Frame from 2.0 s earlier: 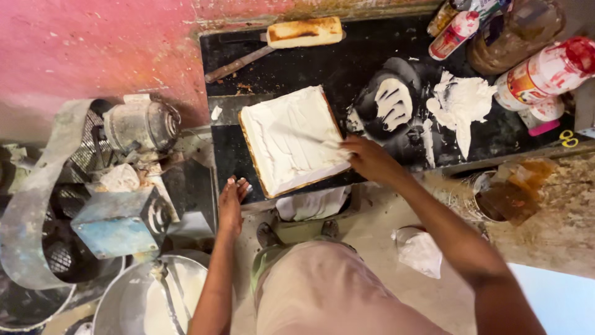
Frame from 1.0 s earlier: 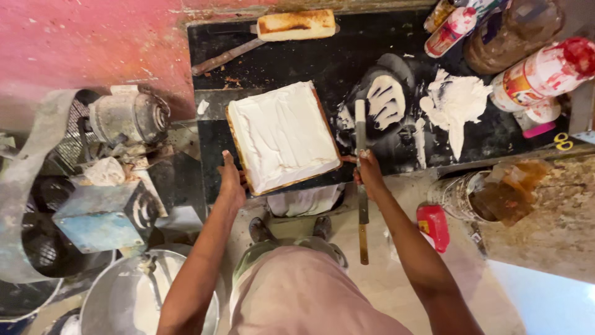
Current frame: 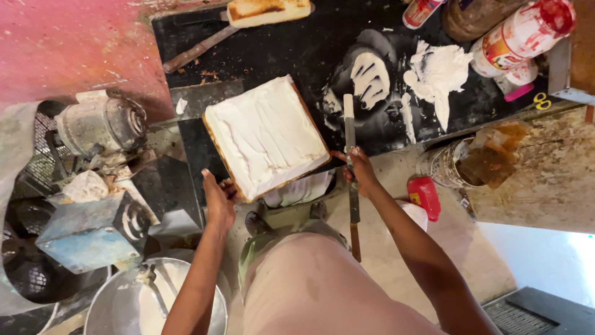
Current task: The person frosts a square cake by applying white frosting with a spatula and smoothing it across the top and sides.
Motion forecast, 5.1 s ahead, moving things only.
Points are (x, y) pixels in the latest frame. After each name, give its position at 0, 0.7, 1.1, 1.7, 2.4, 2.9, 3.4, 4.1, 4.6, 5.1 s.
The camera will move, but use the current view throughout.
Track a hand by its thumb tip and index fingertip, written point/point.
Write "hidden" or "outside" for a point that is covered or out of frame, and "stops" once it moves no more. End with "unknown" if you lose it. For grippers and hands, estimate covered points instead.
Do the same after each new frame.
square white-frosted cake on a gold board: (267, 138) (269, 146) (264, 141) (252, 138) (250, 126) (249, 133) (276, 130) (270, 142) (264, 133) (258, 134)
long metal spatula with a wooden handle: (352, 175) (359, 155) (343, 115) (300, 80) (332, 101) (342, 147) (355, 150) (354, 133) (353, 165) (384, 151)
left hand: (204, 173)/(216, 173) (232, 202)/(223, 205) (208, 194)/(199, 200) (185, 174)/(171, 183) (178, 113)/(151, 113) (197, 76)/(173, 69) (297, 70)/(290, 47) (205, 180)/(198, 195) (180, 137)/(196, 140) (206, 193)/(192, 206)
right hand: (352, 153)/(346, 153) (354, 136)/(351, 141) (325, 98)/(320, 96) (280, 64)/(281, 74) (319, 86)/(314, 90) (336, 130)/(328, 135) (353, 140)/(346, 139) (343, 112)/(336, 118) (345, 142)/(340, 147) (379, 145)/(384, 131)

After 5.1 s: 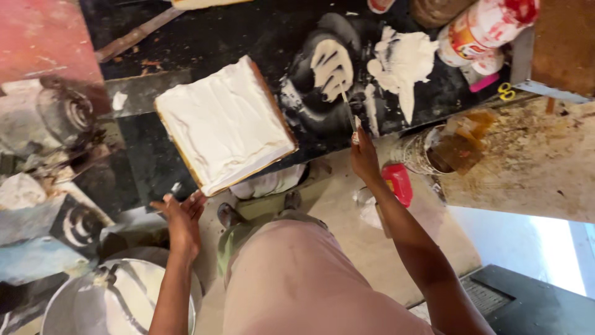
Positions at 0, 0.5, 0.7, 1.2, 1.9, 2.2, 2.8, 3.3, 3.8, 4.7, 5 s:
long metal spatula with a wooden handle: (358, 144) (305, 153) (290, 163) (305, 165) (246, 143) (279, 133) (286, 179) (293, 142) (247, 170) (230, 167) (225, 156)
left hand: (166, 194)/(154, 206) (190, 219)/(196, 210) (215, 221)/(217, 210) (203, 245)/(202, 236) (280, 220)/(278, 199) (260, 191)/(264, 194) (257, 219)/(257, 216) (290, 201)/(282, 184) (208, 242)/(199, 233) (180, 262)/(173, 258) (180, 262)/(172, 258)
right hand: (353, 139)/(358, 124) (314, 162)/(298, 154) (282, 167)/(266, 152) (266, 198)/(240, 192) (245, 156)/(240, 146) (280, 132)/(278, 132) (395, 69)/(400, 69) (285, 141)/(298, 108) (244, 187)/(221, 182) (206, 205)/(190, 194) (200, 197)/(184, 185)

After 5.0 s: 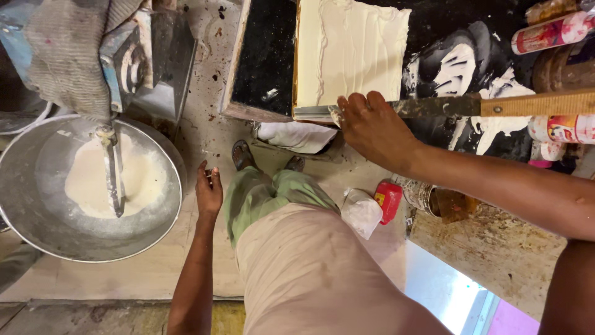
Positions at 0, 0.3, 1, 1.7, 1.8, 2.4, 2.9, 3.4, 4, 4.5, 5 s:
long metal spatula with a wooden handle: (432, 108) (435, 85) (443, 56) (446, 54) (449, 84) (482, 117) (398, 146) (440, 118) (403, 131) (396, 135) (411, 141)
left hand: (216, 170)/(205, 161) (216, 171)/(204, 162) (213, 168)/(201, 160) (212, 164)/(199, 157) (220, 160)/(210, 154) (422, 164)/(420, 163) (367, 161)/(361, 164) (403, 153)/(395, 155) (267, 44)/(274, 61) (275, 40)/(283, 63) (273, 47)/(277, 58)
right hand: (359, 127)/(348, 106) (358, 111)/(355, 99) (366, 84)/(365, 77) (368, 75)/(366, 73) (373, 95)/(361, 94) (503, 114)/(503, 106) (560, 117)/(562, 112) (442, 124)/(437, 113) (405, 121)/(395, 126) (399, 123)/(392, 126) (417, 133)/(426, 125)

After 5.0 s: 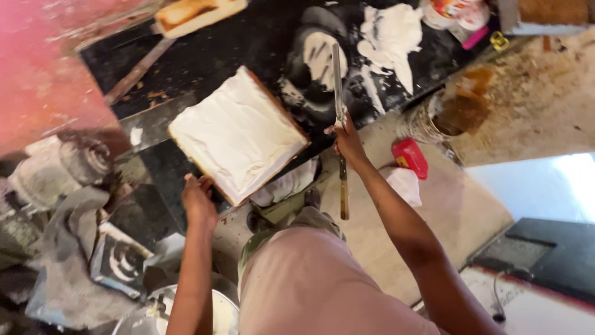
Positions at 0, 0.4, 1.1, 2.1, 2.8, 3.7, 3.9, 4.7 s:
square white-frosted cake on a gold board: (239, 136) (235, 123) stops
long metal spatula with a wooden handle: (341, 132) (367, 124) (397, 122) (402, 113) (440, 98) (399, 61) (398, 57) (342, 104)
left hand: (189, 175)/(200, 175) (197, 210)/(205, 207) (197, 215)/(210, 222) (195, 211)/(208, 207) (186, 219)/(206, 209) (375, 115)/(377, 117) (358, 122)/(358, 124) (327, 154)/(325, 155)
right hand: (338, 124)/(341, 109) (370, 116)/(361, 123) (399, 137)/(400, 121) (408, 134)/(407, 120) (437, 111)/(440, 93) (402, 65)/(403, 61) (404, 53)/(408, 48) (373, 104)/(378, 93)

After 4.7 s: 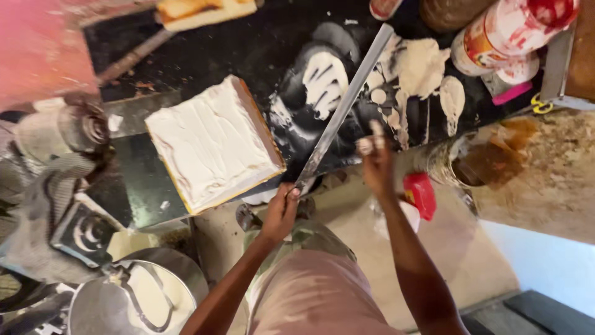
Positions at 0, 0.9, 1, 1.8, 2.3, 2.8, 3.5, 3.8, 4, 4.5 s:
long metal spatula with a wooden handle: (324, 144) (420, 138) (407, 151) (368, 142) (345, 161) (382, 125) (376, 151) (370, 153) (365, 122) (372, 115)
left hand: (295, 194)/(295, 193) (245, 224)/(251, 216) (243, 223)/(247, 215) (125, 202)/(120, 192) (138, 173)/(129, 164) (133, 175)/(123, 169) (138, 169)/(129, 162) (134, 171)/(126, 163) (133, 172)/(124, 167) (129, 176)/(122, 171)
right hand: (361, 147)/(370, 136) (418, 143)/(422, 126) (407, 160)/(409, 144) (365, 142)/(367, 128) (344, 172)/(349, 152) (375, 148)/(375, 137) (387, 154)/(386, 150) (389, 131)/(385, 126) (377, 140)/(370, 134) (367, 137)/(358, 125)

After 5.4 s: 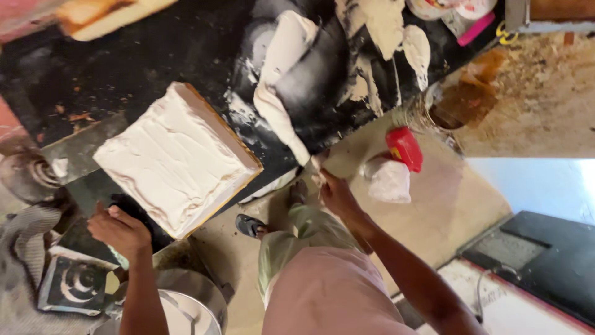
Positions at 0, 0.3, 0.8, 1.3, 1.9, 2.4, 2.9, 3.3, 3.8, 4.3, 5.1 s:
long metal spatula with a wooden handle: (318, 169) (336, 117) (364, 113) (320, 153) (336, 121) (344, 109) (340, 120) (387, 86) (320, 166) (356, 106) (332, 172)
left hand: (112, 206)/(101, 200) (113, 204)/(102, 199) (113, 192)/(102, 190) (118, 190)/(109, 187) (108, 197)/(96, 189) (110, 197)/(98, 190) (111, 204)/(100, 199) (116, 210)/(104, 203) (124, 198)/(112, 193) (122, 195)/(112, 187) (114, 196)/(103, 188)
right hand: (322, 183)/(319, 166) (349, 139)/(343, 117) (362, 121)/(364, 104) (324, 159)/(315, 131) (341, 135)/(334, 127) (358, 111)/(348, 103) (352, 126)/(341, 115) (392, 94)/(390, 75) (319, 180)/(318, 158) (357, 123)/(356, 101) (335, 179)/(326, 165)

